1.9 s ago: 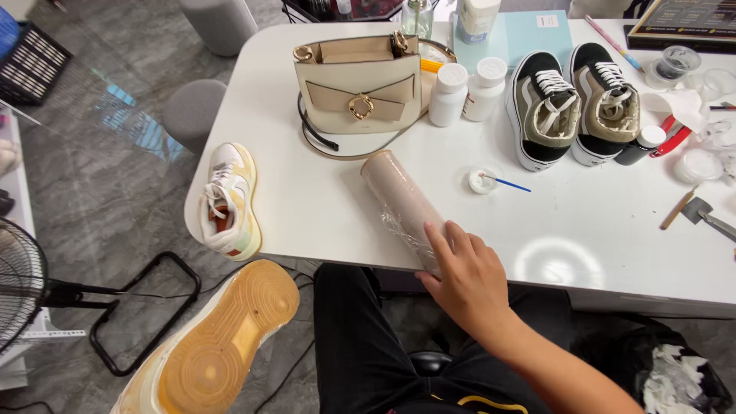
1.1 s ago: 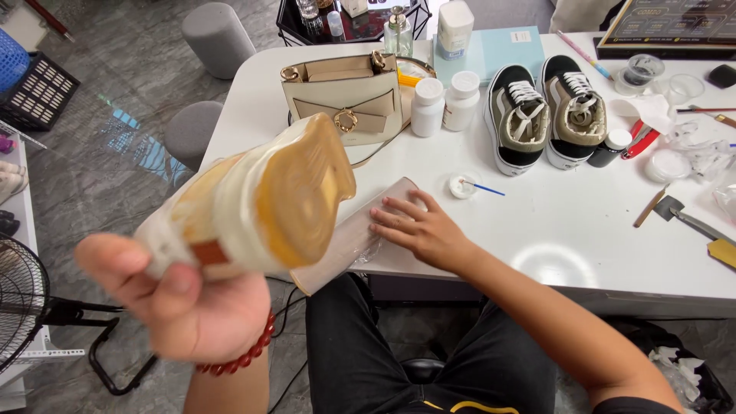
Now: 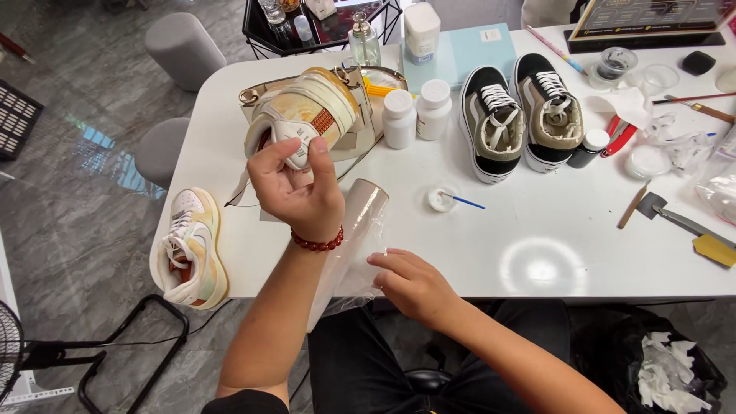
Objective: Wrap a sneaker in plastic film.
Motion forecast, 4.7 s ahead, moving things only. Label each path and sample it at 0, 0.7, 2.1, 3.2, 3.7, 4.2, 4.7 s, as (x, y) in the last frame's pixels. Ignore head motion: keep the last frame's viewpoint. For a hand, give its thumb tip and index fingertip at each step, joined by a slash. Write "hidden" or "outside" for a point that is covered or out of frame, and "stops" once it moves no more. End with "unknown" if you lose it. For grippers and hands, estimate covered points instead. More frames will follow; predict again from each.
white and yellow pastel sneaker: (301, 115) (299, 118) (377, 30) (239, 72) (420, 45) (426, 23) (395, 22)
roll of plastic film: (348, 251) (351, 217) (351, 217) (352, 237) (415, 196) (370, 208) (371, 210)
left hand: (317, 145)/(290, 143) (320, 149)/(294, 153) (458, 47)/(461, 38) (331, 76)/(315, 85) (530, 50)/(540, 42) (527, 22)/(532, 15) (448, 55)/(452, 49)
right hand: (382, 283)/(381, 278) (439, 200)/(422, 152) (368, 225)/(363, 228) (419, 209)/(406, 193) (420, 235)/(414, 237) (437, 235)/(428, 221) (458, 251)/(458, 237)

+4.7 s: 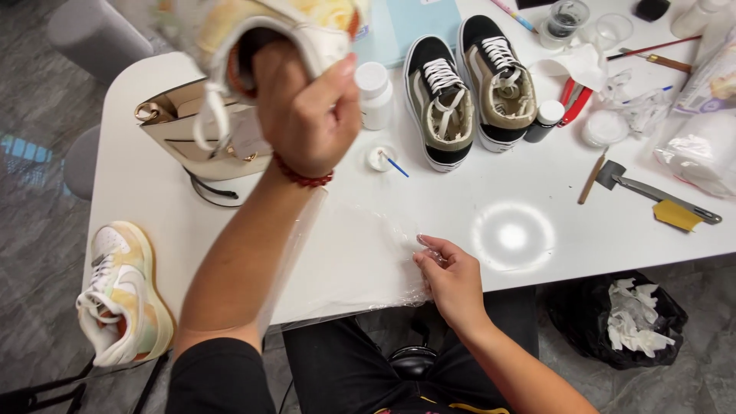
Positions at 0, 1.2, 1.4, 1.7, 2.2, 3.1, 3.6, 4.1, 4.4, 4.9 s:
white and yellow pastel sneaker: (259, 32) (97, 88) (68, 110) (122, 125) (131, 170) (217, 161) (171, 150) (173, 144) (175, 148) (185, 152)
roll of plastic film: (294, 253) (326, 257) (287, 262) (277, 282) (355, 289) (321, 285) (299, 282) (308, 258) stops
left hand: (345, 59)/(338, 60) (199, 123)/(162, 145) (186, 146)/(143, 176) (224, 152)/(175, 178) (210, 203)/(161, 236) (315, 176)/(303, 197) (287, 164)/(287, 179) (279, 171)/(274, 194) (283, 177)/(274, 196) (271, 172)/(268, 195)
right hand: (417, 255)/(418, 238) (329, 291)/(329, 252) (338, 281)/(343, 246) (355, 274)/(346, 259) (412, 261)/(405, 253) (437, 320)/(437, 312) (483, 318)/(489, 304) (468, 299)/(469, 272) (436, 257)/(438, 247) (473, 333)/(467, 332)

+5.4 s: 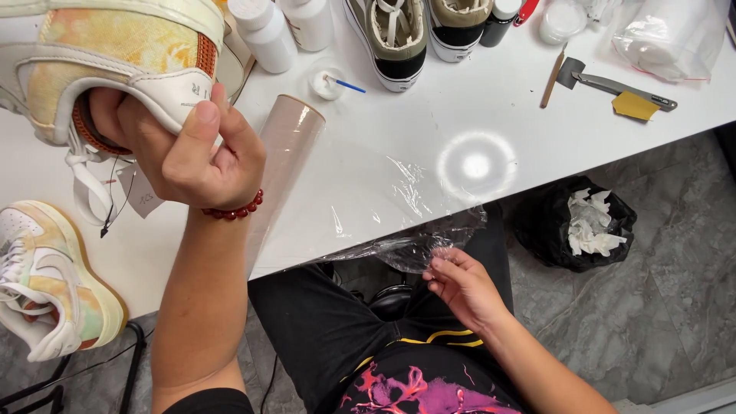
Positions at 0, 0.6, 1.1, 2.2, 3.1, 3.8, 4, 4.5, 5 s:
white and yellow pastel sneaker: (109, 63) (67, 42) (58, 27) outside outside outside outside outside (35, 39)
left hand: (213, 87)/(205, 108) (205, 80)/(200, 102) (239, 81)/(245, 88) (340, 103)/(363, 88) (258, 91)/(268, 84) (191, 80)/(195, 78) (174, 77)/(186, 70) (167, 74)/(186, 60) (168, 77)/(189, 68)
right hand: (443, 258)/(439, 254) (466, 276)/(475, 280) (464, 281)/(468, 231) (470, 256)/(488, 198) (502, 254)/(518, 198) (495, 201)/(494, 148) (491, 193)/(484, 151) (389, 143)/(393, 131) (445, 197)/(433, 184)

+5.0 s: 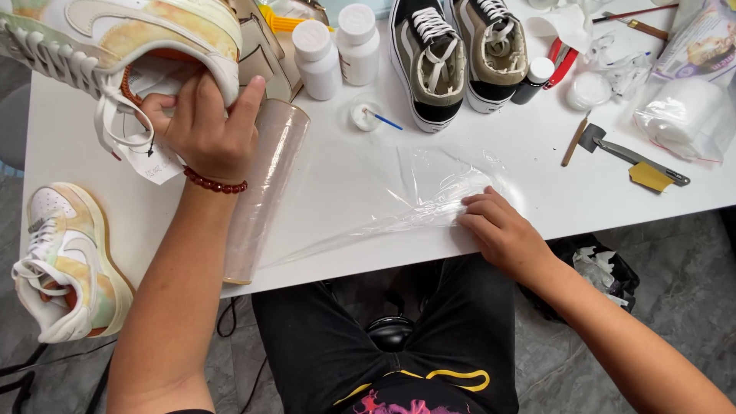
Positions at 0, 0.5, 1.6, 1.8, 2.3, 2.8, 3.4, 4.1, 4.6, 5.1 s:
white and yellow pastel sneaker: (127, 40) (133, 40) (116, 44) (118, 45) (110, 24) (164, 167) (445, 14) outside (237, 1) (278, 25)
left hand: (234, 87)/(254, 82) (225, 83)/(250, 75) (218, 83)/(248, 75) (222, 84)/(250, 72) (223, 80)/(252, 70) (282, 295)/(322, 296) (539, 125)/(560, 128) (381, 119)/(402, 124) (346, 108)/(377, 118) (366, 144)/(391, 150)
right hand: (469, 229)/(460, 215) (491, 288)/(488, 279) (470, 268)/(473, 254) (496, 280)/(496, 277) (500, 296)/(501, 287) (512, 300)/(502, 290) (510, 299)/(508, 293) (502, 293)/(494, 285) (497, 302)/(498, 285) (483, 265)/(503, 262)

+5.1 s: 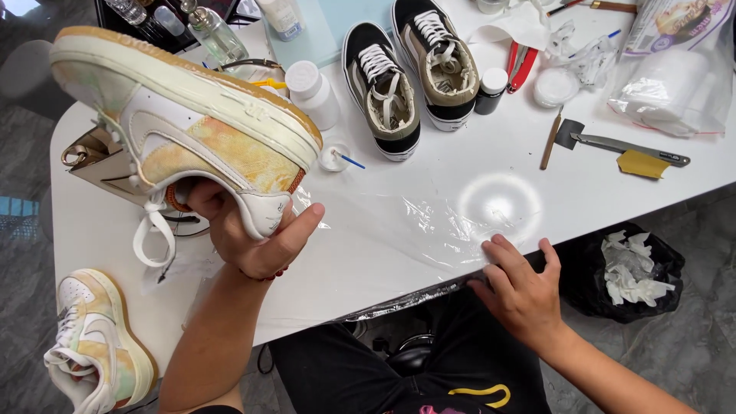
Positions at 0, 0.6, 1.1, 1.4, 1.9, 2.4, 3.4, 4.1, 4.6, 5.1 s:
white and yellow pastel sneaker: (190, 129) (273, 209) (307, 224) (325, 242) (323, 263) (338, 269) (334, 278) (333, 338) (326, 365) (346, 366)
left hand: (305, 204)/(323, 209) (323, 347)/(316, 314) (336, 334)/(334, 316) (356, 362)/(357, 321) (339, 350)/(357, 340) (340, 363)/(361, 338) (351, 383)/(352, 352) outside outside outside
right hand: (475, 284)/(492, 279) (469, 260)/(482, 258) (477, 239)/(496, 223) (491, 226)/(498, 229) (494, 220)/(503, 222) (493, 217)/(501, 220) (490, 217)/(499, 222) (495, 227)/(505, 233) (501, 234)/(514, 246) (514, 232)/(528, 252)

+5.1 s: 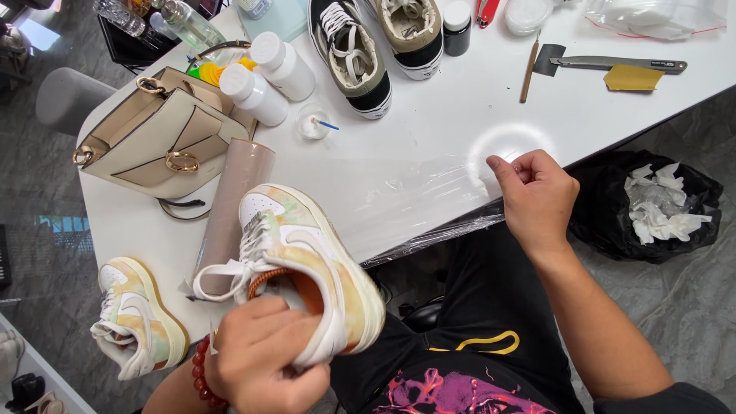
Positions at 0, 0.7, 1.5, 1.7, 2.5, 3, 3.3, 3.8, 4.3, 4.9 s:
white and yellow pastel sneaker: (311, 274) (327, 268) (318, 294) (320, 283) (349, 241) (368, 244) (368, 218) (366, 208) (371, 210) (389, 211)
left hand: (326, 354)/(324, 349) (350, 352)/(349, 356) (316, 378)/(335, 344) (333, 358)/(333, 356) (344, 356)/(352, 352) (386, 303)/(404, 295) (418, 222)/(430, 215) (411, 209)/(422, 204) (417, 210)/(427, 205) (436, 217)/(446, 211)
right hand: (492, 158)/(509, 176) (486, 191)/(499, 177) (481, 224)/(515, 183) (486, 243)/(516, 186) (500, 255)/(519, 186) (500, 249)/(523, 177) stops

